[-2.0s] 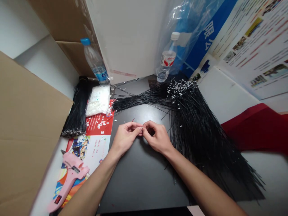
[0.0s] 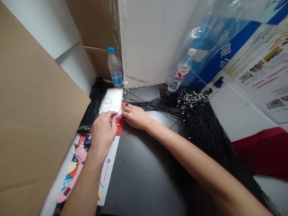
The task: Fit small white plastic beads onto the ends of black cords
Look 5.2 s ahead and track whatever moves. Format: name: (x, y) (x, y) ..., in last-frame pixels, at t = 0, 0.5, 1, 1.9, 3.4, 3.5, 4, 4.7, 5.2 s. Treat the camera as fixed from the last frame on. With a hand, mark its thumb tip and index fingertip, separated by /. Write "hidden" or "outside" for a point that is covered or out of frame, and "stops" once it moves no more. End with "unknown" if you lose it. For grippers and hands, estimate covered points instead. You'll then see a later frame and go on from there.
black cord: (144, 106) (149, 97) (196, 96) (161, 136) (159, 136) (160, 136) (162, 138) stops
small white plastic bead: (117, 116) (126, 115) (138, 123) (150, 131) (150, 131) (150, 131) (152, 134) stops
left hand: (115, 117)/(118, 114) (128, 117)/(126, 114) (141, 125)/(140, 122) (153, 132)/(150, 130) (152, 132)/(151, 130) (153, 132)/(151, 130) (154, 135)/(154, 133) stops
right hand: (124, 117)/(124, 117) (139, 95)/(136, 94) (200, 86)/(188, 99) (153, 134)/(152, 136) (154, 134)/(150, 135) (154, 134)/(152, 136) (151, 136)/(152, 139) stops

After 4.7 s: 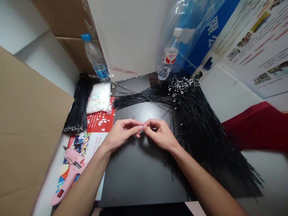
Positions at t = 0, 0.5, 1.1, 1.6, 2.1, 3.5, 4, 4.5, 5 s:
black cord: (152, 128) (152, 129) (151, 129) (151, 126) (215, 68) hidden hidden hidden hidden
small white plastic bead: (141, 127) (142, 126) (142, 125) (141, 123) (200, 82) hidden hidden hidden hidden
black cord: hidden hidden hidden hidden hidden (140, 99) (157, 45) (166, 85) (147, 120)
small white plastic bead: hidden hidden hidden hidden hidden (117, 112) (123, 116) (131, 118) (132, 117)
left hand: (144, 128)/(144, 127) (145, 127)/(144, 126) (144, 126)/(143, 126) (141, 125)/(142, 121) (106, 117)/(110, 112) (118, 112)/(118, 110) (126, 117)/(125, 115) (130, 118)/(128, 117) (132, 118)/(133, 116)
right hand: (142, 128)/(143, 132) (143, 128)/(143, 131) (143, 127)/(142, 129) (145, 124)/(144, 127) (197, 76)/(206, 82) (117, 111)/(119, 110) (166, 15)/(145, 29) (160, 85)/(150, 87) (140, 121)/(138, 120)

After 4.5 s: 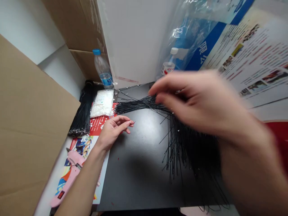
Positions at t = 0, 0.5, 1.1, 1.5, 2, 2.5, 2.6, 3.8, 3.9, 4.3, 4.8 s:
black cord: (164, 97) (148, 126) (147, 127) (148, 128) (147, 129) (147, 130) (147, 130) (141, 129) (141, 129) (148, 130) (148, 129)
small white plastic bead: (133, 123) (134, 122) (137, 124) (138, 125) (138, 126) (138, 127) (138, 127) (139, 127) stops
left hand: (132, 122)/(130, 122) (134, 123)/(135, 121) (138, 124)/(137, 124) (140, 126)/(138, 126) (140, 127)/(138, 126) stops
right hand: (160, 97)/(152, 98) (141, 125)/(139, 125) (139, 126)/(139, 127) (140, 127)/(139, 127) (140, 128)/(138, 128) (143, 129)/(139, 130) (142, 128)/(139, 130) (142, 131)/(142, 135) (142, 130)/(141, 134) (143, 130)/(140, 125) (147, 131)/(144, 129)

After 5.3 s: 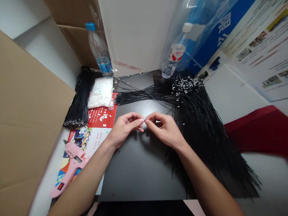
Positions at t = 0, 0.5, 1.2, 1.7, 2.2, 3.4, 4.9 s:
black cord: (154, 123) (154, 123) (153, 124) (153, 123) (153, 124) (163, 123) hidden
small white plastic bead: (144, 120) (144, 121) (144, 121) (144, 120) (145, 121) (132, 115) hidden
left hand: (146, 120)/(143, 120) (146, 121)/(145, 122) (146, 121)/(143, 121) (146, 120)/(143, 120) (148, 120)/(144, 120) (130, 110)/(127, 108) (108, 106)/(110, 105)
right hand: (145, 121)/(144, 125) (146, 122)/(145, 124) (146, 122)/(145, 125) (145, 121)/(144, 122) (145, 122)/(146, 124) (172, 130)/(171, 131) (119, 108)/(119, 107)

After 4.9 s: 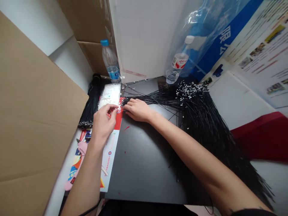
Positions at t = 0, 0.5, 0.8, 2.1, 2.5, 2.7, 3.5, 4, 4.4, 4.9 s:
black cord: (148, 100) (140, 92) outside (155, 123) (155, 124) stops
small white plastic bead: (117, 108) (118, 105) (126, 109) (142, 117) (142, 118) (142, 120) (144, 122) stops
left hand: (117, 110)/(119, 109) (117, 107)/(118, 105) (126, 109)/(125, 108) (143, 118)/(142, 117) (143, 120)/(142, 118) (145, 120)/(141, 119) (144, 122)/(144, 122) (147, 123)/(145, 122) stops
right hand: (126, 112)/(126, 111) (128, 88)/(123, 88) outside/(121, 6) (146, 120)/(144, 121) (147, 122)/(144, 124) (148, 120)/(146, 124) (145, 123)/(144, 125) (146, 123)/(145, 125) stops

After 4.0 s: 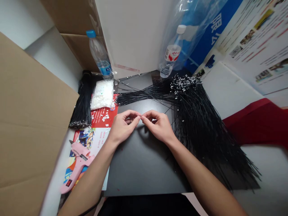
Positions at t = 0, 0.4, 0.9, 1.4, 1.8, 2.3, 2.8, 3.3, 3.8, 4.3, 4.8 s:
black cord: (151, 120) (151, 120) (151, 120) (154, 120) (154, 121) (154, 122) (154, 122) (155, 122) stops
small white plastic bead: (140, 116) (140, 117) (140, 117) (143, 120) (143, 122) (144, 122) (144, 121) (144, 122) (145, 124) stops
left hand: (141, 117)/(140, 117) (142, 117)/(141, 117) (143, 117)/(141, 118) (145, 120)/(143, 119) (146, 122)/(144, 122) (145, 122)/(144, 119) (146, 123)/(144, 120) (146, 123)/(144, 122) (148, 124)/(145, 123) stops
right hand: (141, 117)/(141, 120) (141, 119)/(140, 121) (142, 119)/(141, 120) (144, 120)/(145, 123) (145, 123)/(145, 125) (146, 124)/(146, 126) (146, 123)/(146, 126) (148, 125)/(146, 127) (148, 127)/(147, 128) stops

